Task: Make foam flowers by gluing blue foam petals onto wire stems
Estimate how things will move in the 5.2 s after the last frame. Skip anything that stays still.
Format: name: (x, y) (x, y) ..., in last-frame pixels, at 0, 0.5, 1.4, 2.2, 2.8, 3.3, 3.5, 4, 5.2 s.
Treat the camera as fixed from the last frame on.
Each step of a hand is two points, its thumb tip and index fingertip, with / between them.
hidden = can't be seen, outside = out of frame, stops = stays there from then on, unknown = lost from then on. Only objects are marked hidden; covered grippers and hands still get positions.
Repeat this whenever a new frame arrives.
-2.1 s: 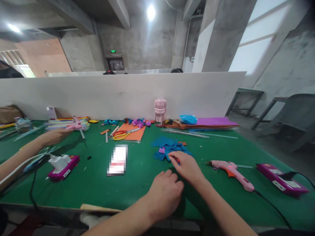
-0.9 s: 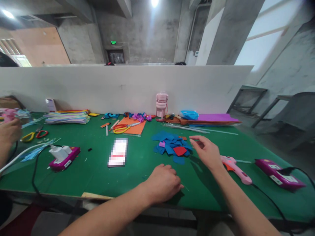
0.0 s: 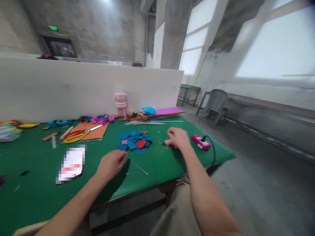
pink hot glue gun: (169, 142) (176, 146) (148, 124) (141, 128) (142, 126) (148, 124) (150, 125) (167, 122) (166, 123)
thin wire stem: (141, 169) (141, 169) (141, 169) (142, 171) hidden hidden hidden (130, 152) (132, 153)
right hand: (170, 135)/(168, 136) (181, 147)/(185, 151) (149, 135)/(150, 128) (146, 132)/(145, 133) (147, 130)/(147, 132) (147, 131)/(148, 134) (149, 132)/(149, 134) (162, 127)/(162, 129) (162, 129)/(164, 132)

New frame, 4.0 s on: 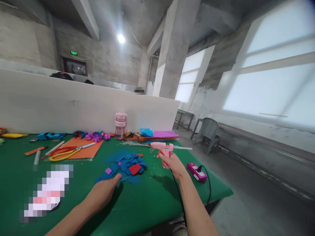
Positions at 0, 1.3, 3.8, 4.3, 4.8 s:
pink hot glue gun: (164, 149) (164, 150) (165, 150) (165, 150) (160, 159)
right hand: (159, 153)/(158, 155) (158, 155)/(160, 159) (161, 156)/(161, 159) (160, 155)/(164, 162) (159, 159)/(160, 164)

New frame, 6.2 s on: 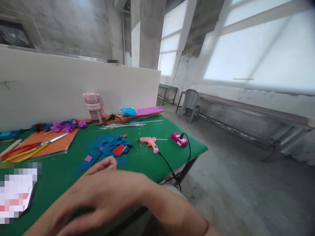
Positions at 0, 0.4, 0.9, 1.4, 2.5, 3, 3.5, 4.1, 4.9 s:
thin wire stem: hidden (74, 148) (83, 153) (92, 149) (83, 160) (91, 171) (99, 183) stops
thin wire stem: hidden (88, 197) hidden hidden hidden (108, 162) (112, 174) stops
left hand: (110, 162)/(114, 167) (82, 157)/(84, 159) (89, 160)/(92, 162) (91, 160)/(93, 161) (98, 167)/(98, 166) (99, 177)/(96, 179) (91, 165)/(90, 163) (93, 160)/(94, 162) (86, 160)/(88, 162)
right hand: (68, 222)/(64, 217) (123, 153)/(122, 152) (106, 190)/(104, 194) (108, 193)/(106, 197) (119, 158)/(121, 160) (117, 166)/(120, 167) (120, 148)/(123, 152) (99, 163)/(99, 155) (120, 152)/(121, 153)

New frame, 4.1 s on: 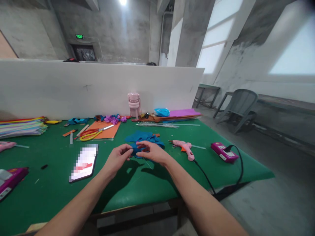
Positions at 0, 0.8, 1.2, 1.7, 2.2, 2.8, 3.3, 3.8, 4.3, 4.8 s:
small purple foam square: (128, 150) (128, 150) (129, 152) (142, 202) hidden hidden hidden hidden hidden hidden
left hand: (134, 150)/(134, 152) (126, 148)/(127, 151) (127, 152)/(129, 153) (140, 193)/(144, 199) (122, 155)/(133, 149) (131, 152)/(132, 151) (142, 147)/(137, 146) (141, 147)/(138, 147) (138, 143)/(136, 148) (130, 145)/(138, 140)
right hand: (138, 154)/(137, 147) (154, 148)/(154, 149) (154, 146)/(154, 148) (155, 146)/(155, 148) (154, 144)/(154, 147) (150, 146)/(151, 148) (141, 146)/(143, 148) (142, 150)/(145, 152) (142, 151)/(144, 153) (149, 147)/(150, 151)

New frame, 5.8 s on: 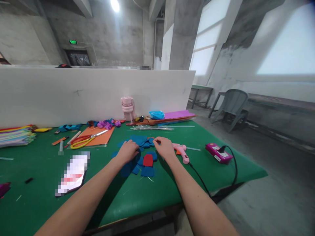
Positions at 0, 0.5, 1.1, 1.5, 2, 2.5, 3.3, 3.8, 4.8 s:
pile of blue foam petals: (136, 157) (138, 157) (133, 159) (129, 159) stops
left hand: (136, 151)/(138, 151) (143, 148)/(154, 138) (121, 158)/(131, 146) (109, 160)/(118, 152) (112, 152)/(119, 143) unknown
right hand: (155, 141)/(153, 143) (162, 138)/(159, 140) (161, 141)/(158, 142) (153, 150)/(151, 147) (162, 139)/(157, 137) (137, 160)/(131, 158) (137, 164)/(129, 156) (150, 170)/(140, 163) (158, 144)/(154, 141)

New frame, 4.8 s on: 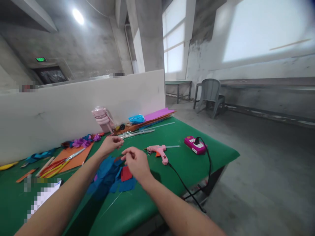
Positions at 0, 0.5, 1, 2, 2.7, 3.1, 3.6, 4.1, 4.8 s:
pile of blue foam petals: (107, 176) (107, 176) (107, 176) (107, 176) (107, 176) (107, 176) (107, 176) (104, 175) (104, 169)
left hand: (124, 142)/(123, 144) outside outside (104, 153)/(106, 152) (100, 145)/(102, 145) (101, 144)/(103, 145) outside (89, 198)/(102, 199) (108, 209)/(110, 205)
right hand: (127, 155)/(122, 154) (136, 147)/(135, 145) (137, 145)/(136, 143) (133, 146)/(132, 145) (129, 148)/(128, 148) (133, 145)/(130, 145) (125, 153)/(124, 152) (121, 154)/(120, 153) (130, 192)/(132, 194)

